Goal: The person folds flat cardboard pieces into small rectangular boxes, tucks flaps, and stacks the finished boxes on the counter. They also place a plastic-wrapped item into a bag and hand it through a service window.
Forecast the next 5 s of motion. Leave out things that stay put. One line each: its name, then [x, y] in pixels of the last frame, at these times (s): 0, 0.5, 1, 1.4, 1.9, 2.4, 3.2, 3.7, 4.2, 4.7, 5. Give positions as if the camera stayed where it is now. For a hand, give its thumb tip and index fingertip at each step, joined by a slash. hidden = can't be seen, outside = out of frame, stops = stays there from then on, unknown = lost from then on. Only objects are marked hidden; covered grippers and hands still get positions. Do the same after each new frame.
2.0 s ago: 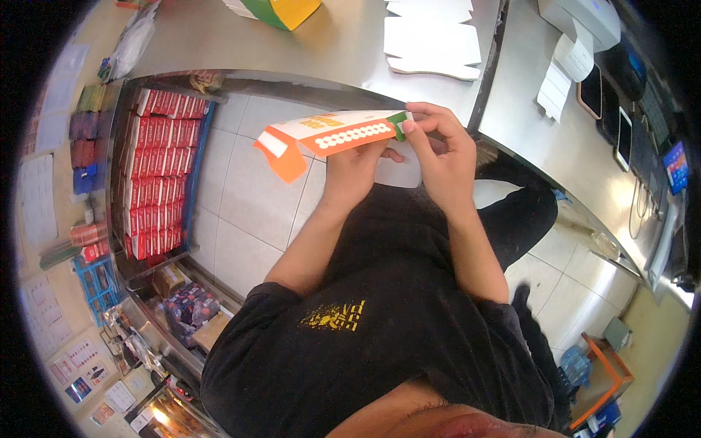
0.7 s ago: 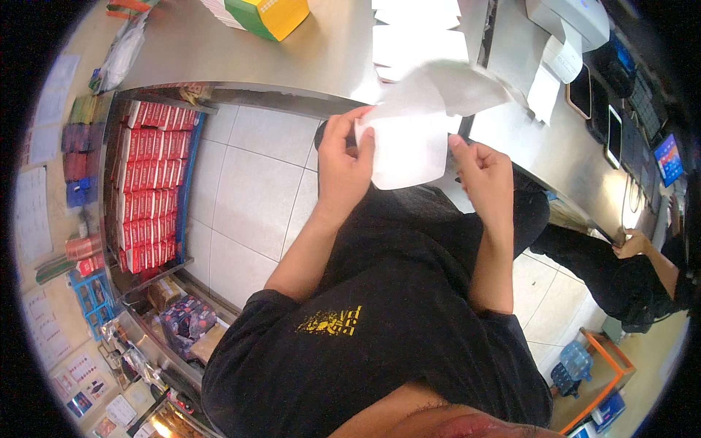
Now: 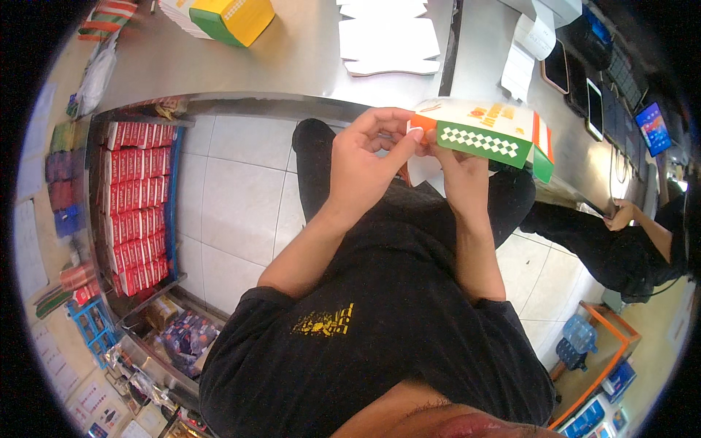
printed cardboard food box: [466, 137] [471, 158] [474, 158] [463, 172] [460, 187] [471, 198] [403, 169] [391, 173] [366, 169] [383, 180] [385, 168]
left hand: [418, 133]/[416, 111] [424, 139]/[423, 124] [419, 148]/[414, 127] [418, 159]/[415, 141] [425, 171]/[419, 159] [433, 189]/[433, 174] [380, 145]/[348, 113] [394, 147]/[392, 138] [385, 147]/[382, 138] [401, 154]/[396, 138] [397, 142]/[396, 135]
right hand: [429, 137]/[425, 127] [441, 143]/[423, 137] [425, 157]/[429, 138] [428, 169]/[437, 153] [416, 193]/[429, 162] [428, 206]/[433, 184] [460, 159]/[478, 140] [416, 154]/[424, 137] [408, 150]/[405, 140] [418, 147]/[412, 142] [411, 147]/[412, 138]

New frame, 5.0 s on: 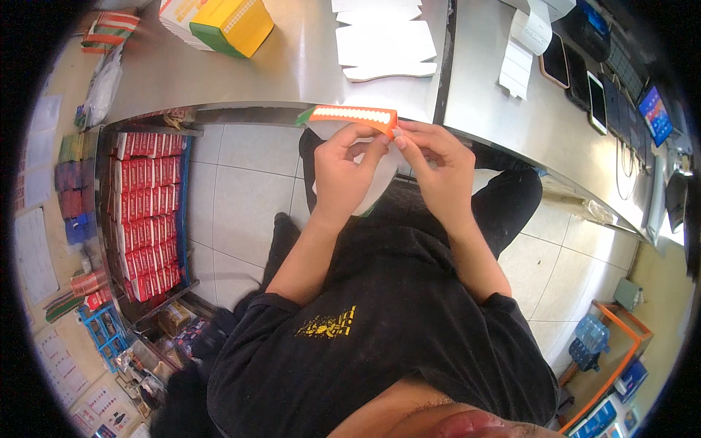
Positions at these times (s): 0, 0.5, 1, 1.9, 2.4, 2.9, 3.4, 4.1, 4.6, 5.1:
printed cardboard food box: [375, 164] [405, 160] [431, 197] [448, 190] [445, 184] [440, 193] [427, 179] [400, 192] [402, 165] [304, 101]
left hand: [385, 138]/[385, 131] [392, 148]/[386, 133] [421, 156]/[427, 138] [433, 152]/[437, 137] [438, 157]/[438, 138] [441, 159]/[432, 141] [408, 150]/[393, 112] [389, 127]/[404, 144] [382, 118]/[395, 127] [303, 92]/[318, 70]
right hand: [397, 142]/[399, 133] [453, 126]/[458, 124] [453, 143]/[448, 136] [443, 156]/[441, 154] [449, 153]/[446, 144] [439, 159]/[437, 146] [453, 162]/[462, 145] [433, 127]/[414, 138] [427, 153]/[427, 157] [364, 134]/[377, 54]

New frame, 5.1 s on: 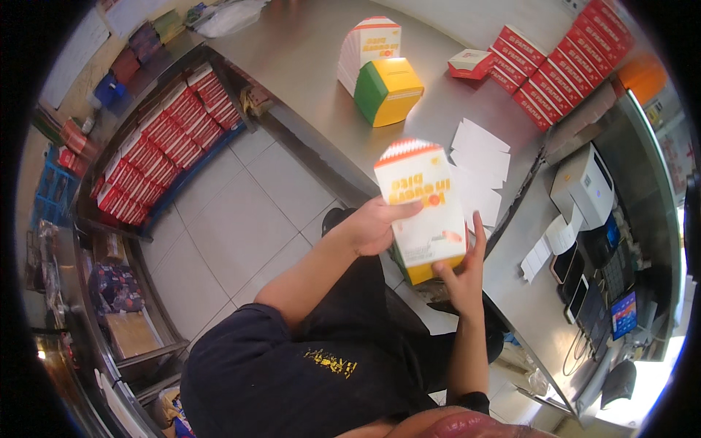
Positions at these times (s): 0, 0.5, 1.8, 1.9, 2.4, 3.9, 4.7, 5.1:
printed cardboard food box: [422, 214] [380, 70] [393, 86] stops
white-backed cardboard box blank: [480, 170] [480, 170] [447, 186] [432, 191] [429, 261] [432, 279] [452, 263] [458, 275]
left hand: [418, 203]/[431, 192] [387, 16]/outside [414, 214]/[416, 198] [393, 231]/[394, 215] [447, 271]/[445, 232] [462, 264]/[466, 257] [452, 231]/[458, 218] [461, 251]/[467, 237]
right hand: [436, 259]/[474, 212] [402, 58]/[419, 58] [434, 254]/[442, 236] [458, 270]/[488, 247] [463, 260]/[478, 248] [469, 271]/[471, 265] [510, 268]/[504, 263] [473, 273]/[479, 268]

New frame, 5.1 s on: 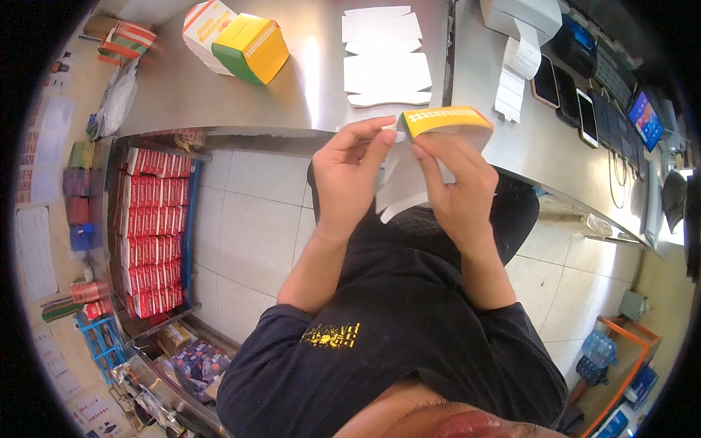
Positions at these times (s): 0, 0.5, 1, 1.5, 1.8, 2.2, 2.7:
white-backed cardboard box blank: [416, 159] [418, 171] [427, 160] [409, 88] [340, 125] [349, 189] [348, 173]
left hand: [390, 134]/[388, 116] [401, 143]/[396, 119] [387, 144]/[384, 134] [350, 153]/[301, 138] [367, 132]/[354, 118] [374, 174]/[381, 163] [371, 161]/[378, 156]
right hand: [420, 149]/[422, 139] [415, 140]/[412, 131] [396, 148]/[404, 141] [416, 138]/[424, 115] [387, 161]/[376, 143] [406, 143]/[406, 148] [392, 161]/[393, 165]

